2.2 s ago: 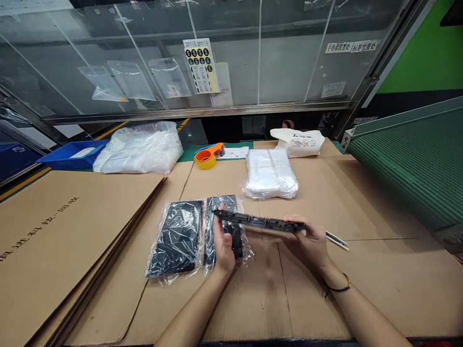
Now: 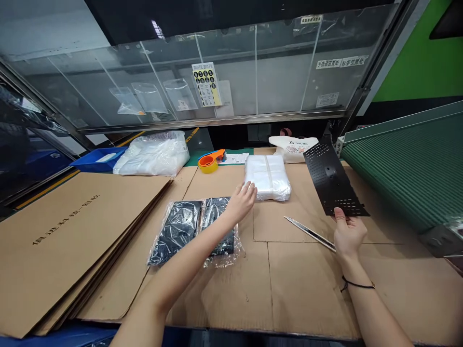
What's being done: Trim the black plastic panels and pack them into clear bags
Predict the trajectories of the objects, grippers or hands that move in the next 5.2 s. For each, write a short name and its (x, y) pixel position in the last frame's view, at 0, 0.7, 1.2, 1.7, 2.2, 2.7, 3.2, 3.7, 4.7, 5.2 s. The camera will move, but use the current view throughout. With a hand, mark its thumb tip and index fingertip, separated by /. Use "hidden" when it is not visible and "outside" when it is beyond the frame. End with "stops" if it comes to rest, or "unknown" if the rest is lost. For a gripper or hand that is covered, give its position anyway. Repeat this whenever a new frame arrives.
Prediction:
black perforated plastic panel: (333, 179) (327, 181) (321, 182) (313, 188) (291, 200) (287, 199) (294, 214) (291, 261) (264, 259) (274, 234)
clear plastic bag: hidden hidden (269, 176) (267, 176) (265, 174) (266, 174) (259, 177) (250, 203) (244, 222) (265, 223)
left hand: (251, 197)/(261, 191) (252, 192)/(256, 197) (251, 185)/(260, 184) (254, 182)/(253, 183) (263, 179)/(258, 183) (257, 165)/(256, 170) (238, 200)/(236, 201) (254, 217)/(249, 221) (268, 233)/(263, 236) (282, 257)/(273, 260)
right hand: (335, 207)/(333, 207) (335, 209)/(328, 208) (331, 210)/(324, 210) (324, 212)/(316, 211) (305, 222)/(301, 227) (301, 221)/(301, 231) (318, 233)/(308, 235) (313, 290)/(310, 291) (278, 289)/(278, 290) (276, 278)/(277, 279)

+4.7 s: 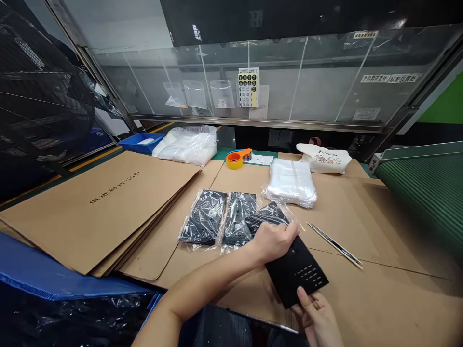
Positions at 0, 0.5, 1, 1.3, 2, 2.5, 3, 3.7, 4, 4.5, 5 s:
black perforated plastic panel: (287, 256) (301, 234) (302, 228) (303, 225) (297, 233) (311, 227) (309, 223) (286, 235) (294, 246) (285, 227) (242, 219)
clear plastic bag: (272, 218) (296, 222) (305, 232) (303, 229) (297, 237) (312, 230) (308, 229) (290, 242) (300, 252) (287, 229) (243, 223)
left hand: (296, 231)/(289, 234) (312, 256)/(301, 257) (325, 302)/(314, 300) (283, 233)/(267, 210) (274, 212)/(269, 199) (298, 270)/(286, 271) (304, 279)/(286, 279) (294, 263)/(299, 257) (304, 279)/(309, 271) (277, 234)/(274, 224) (233, 213)/(230, 203)
right hand: (301, 285)/(298, 288) (303, 274)/(299, 278) unknown

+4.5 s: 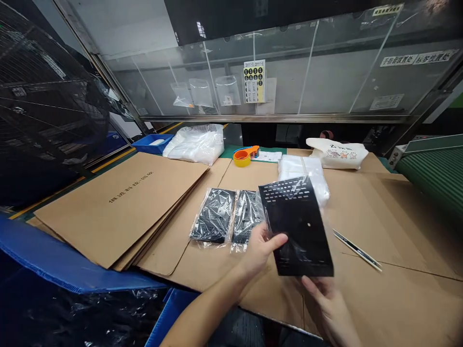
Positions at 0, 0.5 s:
black perforated plastic panel: (297, 227) (251, 218)
clear plastic bag: (298, 229) (252, 222)
left hand: (288, 235)/(284, 224) (242, 211)/(238, 202)

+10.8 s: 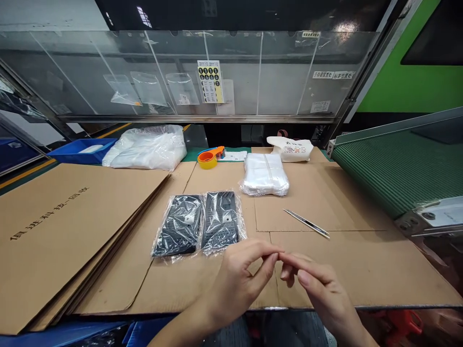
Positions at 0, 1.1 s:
left hand: (276, 256)/(286, 258) (278, 238)/(290, 249)
right hand: (300, 272)/(281, 256) (324, 272)/(316, 250)

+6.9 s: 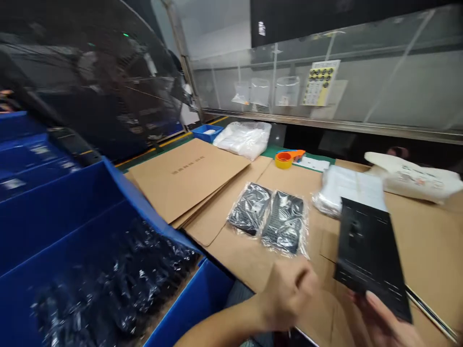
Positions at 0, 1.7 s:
black perforated plastic panel: (370, 254) (341, 296)
left hand: (322, 282)/(323, 292) (277, 213)/(279, 241)
right hand: (361, 293)/(351, 290) (428, 316)/(371, 302)

